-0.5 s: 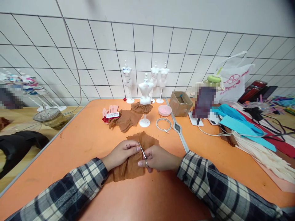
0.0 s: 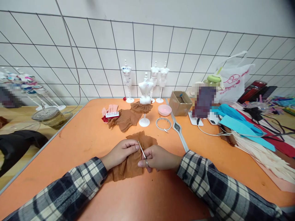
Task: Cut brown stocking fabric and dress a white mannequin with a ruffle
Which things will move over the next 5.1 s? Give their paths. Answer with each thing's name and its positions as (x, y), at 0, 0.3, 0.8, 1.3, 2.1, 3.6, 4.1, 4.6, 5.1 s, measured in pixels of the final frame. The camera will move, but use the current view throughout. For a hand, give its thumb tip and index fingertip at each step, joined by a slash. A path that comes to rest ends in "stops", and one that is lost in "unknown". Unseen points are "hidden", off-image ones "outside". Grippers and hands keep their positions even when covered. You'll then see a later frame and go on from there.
small metal scissors: (144, 155) (145, 156) (144, 157) (143, 156) (143, 155) (157, 135) (146, 154) stops
brown stocking fabric piece: (132, 163) (132, 163) (132, 163) (131, 163) (131, 163) (129, 155) (130, 161) (129, 163) (129, 164)
left hand: (141, 147)/(139, 155) (141, 147)/(138, 155) (141, 148)/(138, 156) (141, 149)/(137, 156) (141, 148)/(137, 156) (136, 138)/(136, 145) (139, 143)/(143, 143) (139, 147)/(141, 142) (140, 150)/(142, 150)
right hand: (138, 166)/(144, 168) (137, 167)/(144, 169) (138, 167)/(145, 170) (138, 168)/(144, 170) (138, 168)/(144, 170) (152, 146)/(147, 151) (141, 164)/(142, 169) (139, 165)/(144, 170) (138, 168)/(144, 170)

